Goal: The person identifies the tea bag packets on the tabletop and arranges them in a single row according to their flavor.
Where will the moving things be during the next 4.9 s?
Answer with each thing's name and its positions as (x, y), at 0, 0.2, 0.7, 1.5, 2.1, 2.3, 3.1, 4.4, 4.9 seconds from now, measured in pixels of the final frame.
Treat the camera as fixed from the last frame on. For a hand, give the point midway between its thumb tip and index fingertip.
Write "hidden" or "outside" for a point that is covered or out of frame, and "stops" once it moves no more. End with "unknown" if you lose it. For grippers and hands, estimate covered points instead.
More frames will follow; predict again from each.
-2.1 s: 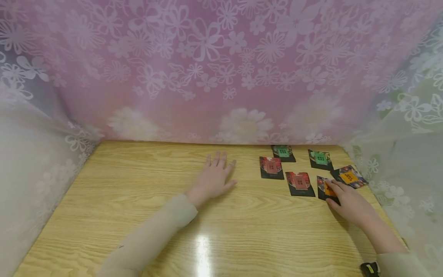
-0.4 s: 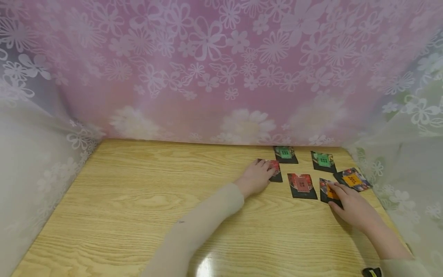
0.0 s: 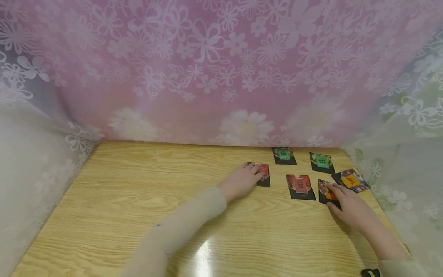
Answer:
red tea bag packet: (258, 174) (251, 176) (232, 176) (191, 175) (167, 172) (161, 172) (157, 170) stops
left hand: (266, 177) (259, 178) (239, 180) (197, 179) (171, 176) (166, 174) (163, 172) (237, 173) (266, 179)

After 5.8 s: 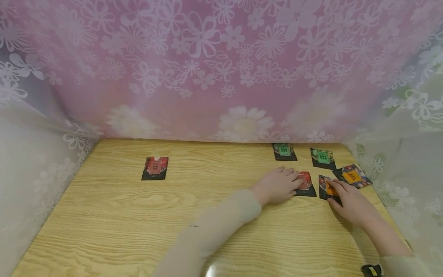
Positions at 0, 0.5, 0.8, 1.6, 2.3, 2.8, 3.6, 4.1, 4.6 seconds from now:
red tea bag packet: (301, 183) (299, 184) (292, 183) (264, 184) (226, 182) (206, 177) (191, 171) stops
left hand: (305, 186) (308, 193) (299, 191) (270, 189) (232, 187) (211, 181) (196, 175) stops

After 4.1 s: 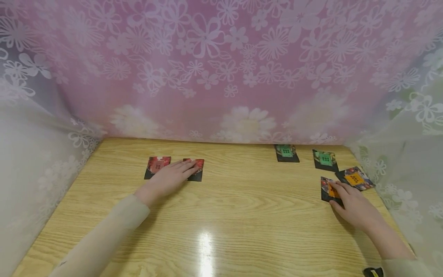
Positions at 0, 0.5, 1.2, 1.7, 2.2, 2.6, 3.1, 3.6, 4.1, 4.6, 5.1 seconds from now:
orange tea bag packet: (334, 190) (330, 192) (287, 187) (261, 180) (242, 174) (233, 171) (228, 170) (226, 170) stops
right hand: (333, 193) (328, 195) (286, 188) (262, 181) (243, 174) (234, 170) (229, 169) (226, 169) (227, 169) (226, 169) (231, 169)

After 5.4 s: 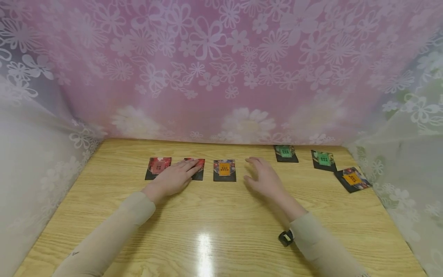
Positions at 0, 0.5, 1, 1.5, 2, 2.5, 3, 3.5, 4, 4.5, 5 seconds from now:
orange tea bag packet: (352, 179) (352, 179) (352, 179) (352, 179) (352, 180) (344, 184) (325, 184) (303, 179) (279, 175) (262, 173) (255, 172)
right hand: (250, 167) (296, 165) (335, 168) (351, 175) (353, 179) (345, 183) (326, 184) (302, 181) (279, 178) (263, 176) (257, 175)

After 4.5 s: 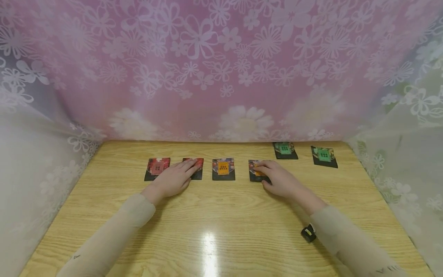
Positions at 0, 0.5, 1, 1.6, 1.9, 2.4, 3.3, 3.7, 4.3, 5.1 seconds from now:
green tea bag packet: (285, 150) (285, 150) (285, 150) (285, 150) (285, 150) (285, 150) (284, 155) (285, 155) (286, 161) (285, 171)
right hand: (262, 174) (256, 173) (255, 173) (259, 170) (271, 165) (283, 157) (284, 163) (286, 157) (285, 162) (284, 172)

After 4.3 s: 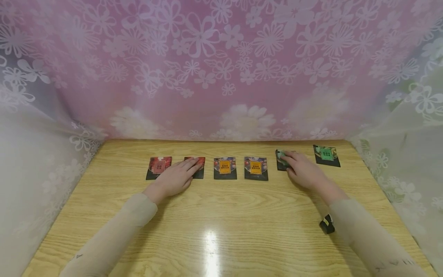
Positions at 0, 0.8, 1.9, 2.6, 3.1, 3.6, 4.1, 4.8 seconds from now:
green tea bag packet: (288, 160) (287, 170) stops
green tea bag packet: (327, 155) (327, 155) (327, 155) (326, 155) (326, 156) (325, 157) (319, 164) (316, 171)
right hand: (287, 161) (286, 171) (306, 165) (323, 156) (325, 155) (323, 157) (317, 165) (313, 173)

